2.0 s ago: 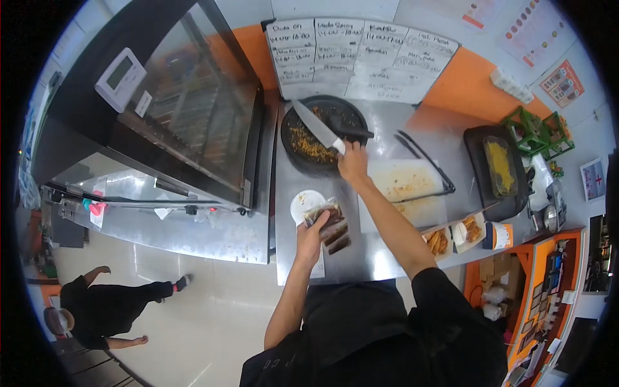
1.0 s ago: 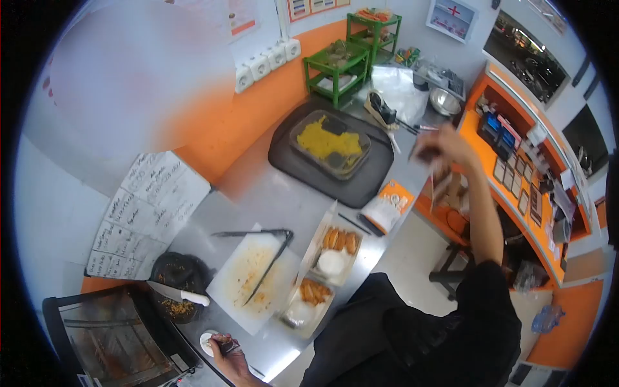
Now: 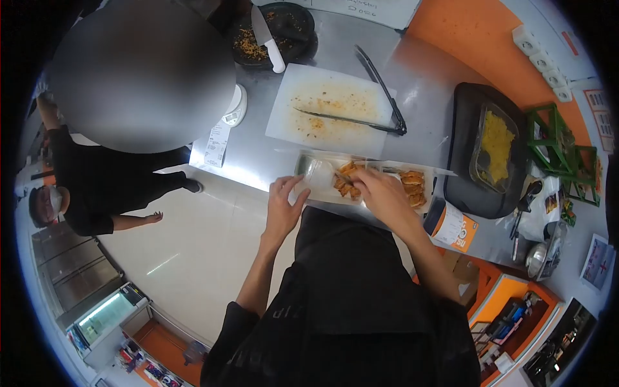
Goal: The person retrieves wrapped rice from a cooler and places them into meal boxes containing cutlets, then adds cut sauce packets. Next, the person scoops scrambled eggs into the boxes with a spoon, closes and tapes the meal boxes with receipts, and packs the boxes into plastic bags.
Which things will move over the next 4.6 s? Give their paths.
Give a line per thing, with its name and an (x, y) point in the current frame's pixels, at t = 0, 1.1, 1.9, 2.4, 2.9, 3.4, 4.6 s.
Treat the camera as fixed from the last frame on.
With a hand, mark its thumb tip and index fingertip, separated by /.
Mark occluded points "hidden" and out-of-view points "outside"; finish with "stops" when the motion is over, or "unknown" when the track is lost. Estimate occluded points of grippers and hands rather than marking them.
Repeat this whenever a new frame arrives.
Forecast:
black mesh food cover: (488, 150) (488, 150) (488, 150) (488, 150) (555, 156) (554, 108) (547, 119)
left hand: (310, 195)/(302, 177) (280, 179)/(280, 160) (468, 231)/(469, 193) (494, 171)/(461, 150) (559, 201)/(556, 136) (564, 80)/(561, 48) (496, 165)/(495, 162)
right hand: (357, 187)/(356, 177) (290, 177)/(294, 159) (518, 238)/(511, 231) (520, 204)/(515, 196) (580, 212)/(574, 199) (599, 155)/(597, 149) (501, 189)/(505, 184)

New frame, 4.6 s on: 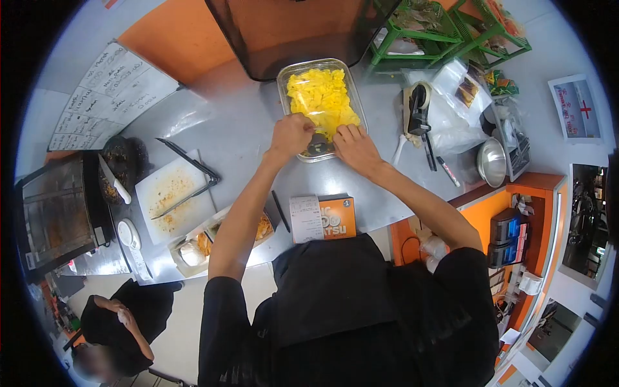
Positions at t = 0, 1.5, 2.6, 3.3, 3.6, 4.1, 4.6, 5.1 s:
metal serving spoon: (319, 143) (304, 147) (305, 140) (314, 131) (312, 141) (324, 150) (338, 163) (207, 258)
left hand: (310, 131)/(311, 127) (320, 168)/(300, 118) (325, 172)/(300, 120) (326, 171)/(295, 121) (321, 182)/(296, 123) (316, 184)/(304, 122) (312, 202)/(300, 168) (216, 272)/(212, 270)
right hand: (339, 147)/(338, 139) (322, 165)/(325, 164) (320, 148)/(323, 159) (329, 147)/(330, 150) (322, 156)/(324, 160) (336, 156)/(335, 164) (367, 166)/(362, 171) (260, 239)/(262, 242)

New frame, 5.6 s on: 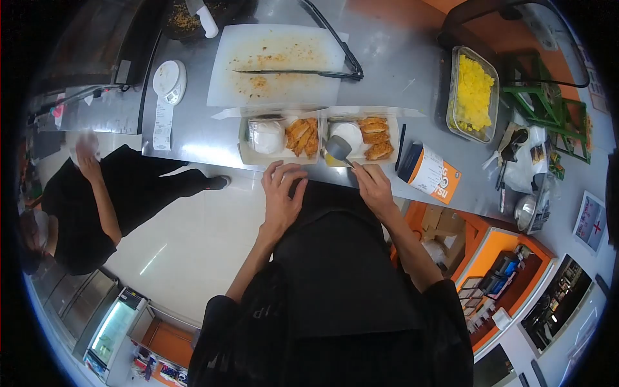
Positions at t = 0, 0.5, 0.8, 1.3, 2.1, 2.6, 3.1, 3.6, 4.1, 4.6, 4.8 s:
metal serving spoon: (339, 149) (338, 154) (342, 153) (334, 153) (428, 140) (481, 134) (470, 124) (476, 111) (484, 111) (483, 115) (472, 111)
left hand: (304, 182)/(304, 175) (321, 203)/(321, 187) (326, 200)/(321, 178) (334, 204)/(327, 180) (389, 213)/(391, 200) (470, 120)/(474, 114) (471, 116)/(469, 113) (455, 124)/(465, 92) (452, 125)/(464, 79) (451, 126)/(464, 83) unknown
right hand: (356, 175)/(356, 166) (356, 179)/(354, 167) (358, 179)/(357, 168) (352, 180)/(351, 172) (442, 167)/(437, 163) (492, 144)/(487, 148) (469, 136)/(470, 133) (463, 120)/(466, 120) (475, 122)/(476, 124) (476, 130)/(478, 131) (466, 129)/(468, 130)

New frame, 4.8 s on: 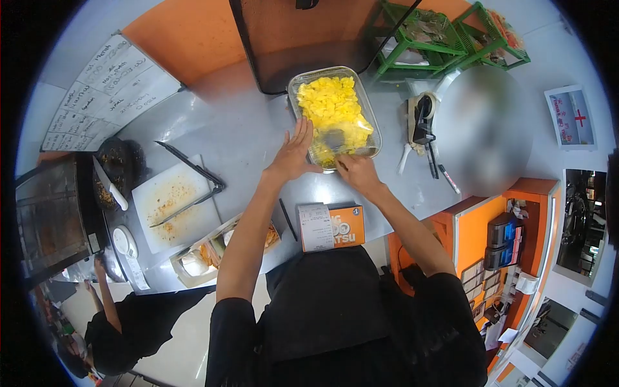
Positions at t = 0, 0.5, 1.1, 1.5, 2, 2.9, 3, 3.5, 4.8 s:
metal serving spoon: (335, 140) (339, 141) (325, 161) (332, 154) (345, 140) (355, 137) (353, 141) (330, 155) (324, 158)
right hand: (337, 163)/(341, 163) (347, 163)/(350, 161) (338, 173)/(342, 173) (344, 159)/(343, 166) (361, 154)/(360, 154) (366, 165)/(367, 161) (361, 168)/(360, 161) (339, 167)/(339, 169) (338, 175)/(339, 175)

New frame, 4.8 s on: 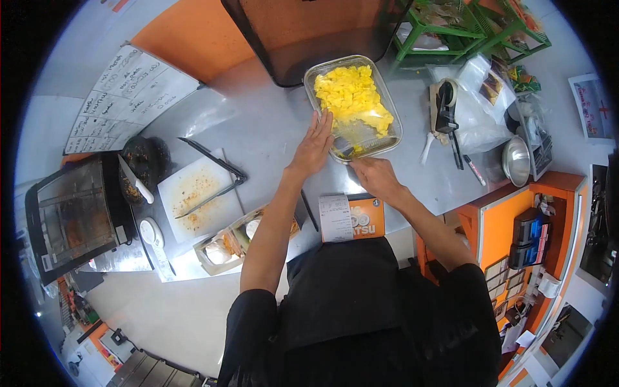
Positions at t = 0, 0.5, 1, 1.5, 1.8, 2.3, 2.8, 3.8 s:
metal serving spoon: (342, 148) (344, 142) (346, 146) (371, 147) (379, 145) (235, 250) (211, 261) (205, 263)
left hand: (331, 137)/(329, 113) (334, 138)/(335, 117) (336, 137)/(342, 118) (331, 131)/(326, 108) (304, 223)/(290, 186) (210, 274)/(207, 272) (216, 273)/(213, 262) (199, 279)/(196, 271)
right hand: (357, 165)/(358, 166) (364, 150)/(362, 158) (366, 154)/(361, 159) (393, 158)/(388, 162) (403, 167)/(397, 166) (255, 249)/(257, 252) (223, 262)/(225, 265) (225, 270)/(214, 267)

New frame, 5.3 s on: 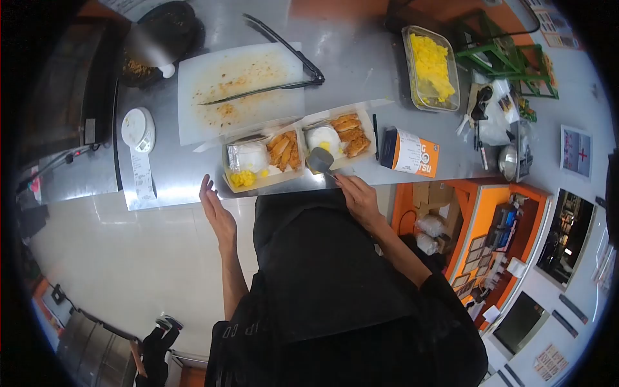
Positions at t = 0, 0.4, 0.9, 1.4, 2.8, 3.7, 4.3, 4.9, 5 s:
metal serving spoon: (320, 161) (328, 163) (330, 158) (337, 155) (436, 87) stops
orange meal box with rice and cutlet: (338, 138) (338, 138) (338, 138) (338, 138) (338, 138) (352, 137) (356, 144) (351, 154) (352, 153)
left hand: (209, 191)/(208, 176) (213, 191)/(210, 176) (217, 192)/(205, 179) (253, 184)/(229, 170) (313, 142)/(295, 126) (334, 110)/(338, 100) (354, 130)/(350, 113) (344, 152)/(337, 130) (344, 151)/(337, 129)
right hand: (342, 185)/(339, 175) (348, 186)/(346, 176) (347, 185)/(345, 175) (359, 180)/(355, 172) (442, 111)/(453, 94) (387, 121)/(388, 105) (402, 138)/(393, 132) (396, 152)/(388, 146) (397, 152)/(389, 145)

